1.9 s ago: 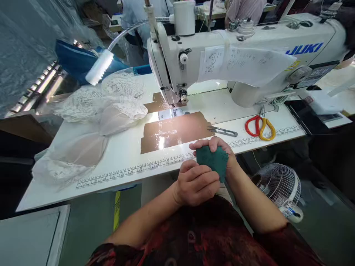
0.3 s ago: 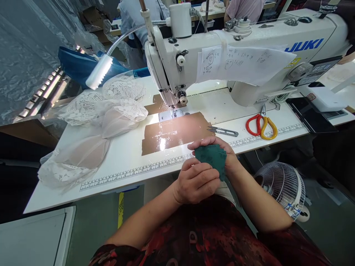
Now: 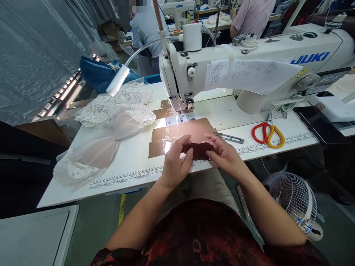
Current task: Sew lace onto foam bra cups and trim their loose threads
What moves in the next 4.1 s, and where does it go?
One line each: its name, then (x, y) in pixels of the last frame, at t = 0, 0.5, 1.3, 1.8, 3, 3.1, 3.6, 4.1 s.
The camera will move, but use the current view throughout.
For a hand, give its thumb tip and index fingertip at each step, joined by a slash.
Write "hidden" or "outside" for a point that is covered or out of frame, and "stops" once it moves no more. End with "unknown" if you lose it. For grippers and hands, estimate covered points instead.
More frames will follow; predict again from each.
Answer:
small green and maroon sheet: (198, 151) (199, 150) (197, 152) (195, 153) (170, 177) (165, 182) (115, 220) (97, 218)
left hand: (191, 151)/(191, 138) (194, 155)/(199, 142) (196, 159)/(190, 136) (190, 158)/(192, 144) (67, 209)/(91, 192) (65, 208)/(89, 192) (76, 213)/(83, 205) (74, 229)/(82, 219)
right hand: (207, 152)/(204, 135) (202, 157)/(195, 144) (202, 157)/(193, 147) (199, 159)/(195, 140) (170, 186)/(179, 152) (166, 188)/(172, 156) (126, 223)/(120, 220) (112, 211)/(95, 195)

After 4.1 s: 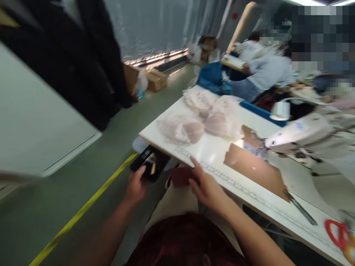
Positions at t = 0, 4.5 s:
right hand: (193, 181)/(189, 159) outside

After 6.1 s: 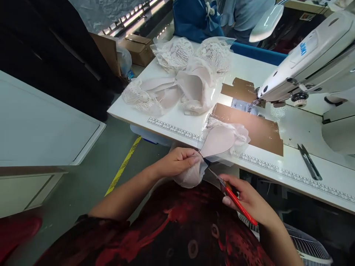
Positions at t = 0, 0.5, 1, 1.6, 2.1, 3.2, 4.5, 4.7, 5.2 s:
scissors with red and yellow handles: (229, 192) (210, 181) (209, 180) (219, 191) (252, 209) (226, 191) (227, 190) (228, 200) (233, 199)
pair of foam bra cups with lace: (204, 153) (198, 156) (198, 156) (213, 147) (217, 174) (197, 186) (201, 186) (206, 189) outside
left hand: (202, 160)/(203, 165) (195, 165)/(193, 169) (196, 167)/(195, 170) (187, 163)/(191, 161) (213, 160)/(221, 162) (204, 181)/(211, 184) (208, 184)/(212, 184) (202, 202)/(215, 184) outside
right hand: (222, 198)/(215, 179) (204, 189)/(199, 169) (203, 186)/(198, 168) (212, 193)/(209, 184) (239, 210)/(234, 190) (217, 199)/(213, 186) (217, 192)/(214, 184) (219, 195)/(215, 186) (222, 197)/(221, 189)

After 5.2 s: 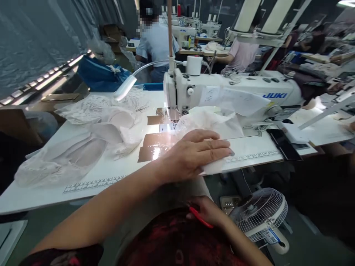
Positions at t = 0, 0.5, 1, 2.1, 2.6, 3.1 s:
scissors with red and yellow handles: (197, 215) (232, 150) (256, 148) (274, 162) (222, 166) (210, 202)
pair of foam bra cups with lace: (205, 129) (196, 137) (206, 131) (215, 136) stops
left hand: (209, 161)/(229, 156) (205, 154)/(210, 150) (212, 151)/(217, 141) unknown
right hand: (187, 220)/(186, 212) (230, 150)/(230, 142) (255, 148)/(257, 142) (266, 157)/(275, 148) (214, 167)/(220, 154) (203, 195)/(202, 185)

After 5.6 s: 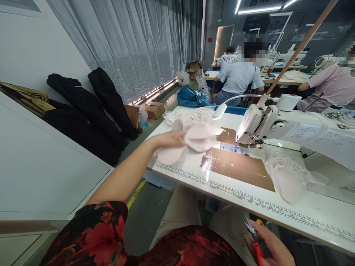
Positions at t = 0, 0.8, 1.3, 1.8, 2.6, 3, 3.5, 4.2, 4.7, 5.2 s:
scissors with red and yellow handles: (256, 242) (249, 238) (249, 238) (252, 239) (253, 238) (254, 239) (234, 206) (227, 177) (227, 229) (217, 224)
pair of foam bra cups with lace: (184, 144) (185, 152) (185, 159) (189, 153) (177, 174) (190, 169) (200, 191) (207, 194) (207, 194) (204, 196)
left hand: (186, 141)/(190, 133) (196, 147)/(191, 151) (180, 132)/(176, 139) (188, 135)/(192, 131) (200, 141)/(198, 140) (207, 153)/(207, 151) (210, 208)/(213, 212) (205, 204)/(202, 211) (202, 199)/(202, 208) (201, 204)/(198, 213)
right hand: (250, 238)/(249, 223) (243, 233)/(240, 219) (242, 233)/(241, 218) (242, 230)/(241, 217) (244, 231)/(244, 217) (245, 232)/(245, 219) (226, 205)/(224, 190) (222, 180)/(224, 165) (220, 238)/(213, 216) (209, 234)/(206, 213)

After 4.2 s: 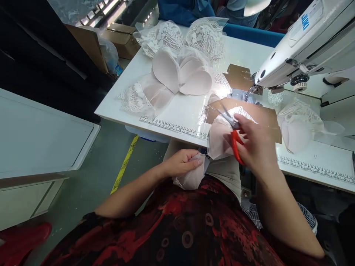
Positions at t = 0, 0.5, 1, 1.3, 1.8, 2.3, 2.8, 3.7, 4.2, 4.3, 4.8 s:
scissors with red and yellow handles: (235, 133) (226, 179) (216, 176) (216, 176) (219, 178) (238, 173) (256, 195) (247, 181) (234, 186) stops
pair of foam bra cups with lace: (207, 151) (207, 151) (205, 154) (205, 153) (205, 152) (225, 150) (230, 179) (213, 181) (211, 183) stops
left hand: (206, 162)/(201, 167) (202, 158)/(201, 164) (202, 163)/(197, 169) (203, 164)/(199, 168) (201, 162)/(201, 166) (217, 171)/(220, 172) (222, 193)/(233, 195) (218, 176)/(223, 178) (217, 180)/(223, 180) stops
right hand: (228, 137)/(233, 118) (219, 187)/(211, 169) (208, 185)/(204, 167) (208, 184)/(205, 170) (211, 181)/(210, 169) (222, 170)/(223, 162) (237, 187)/(228, 164) (233, 185)/(232, 161) (226, 197)/(219, 176) (224, 196)/(218, 176) (223, 194)/(220, 183)

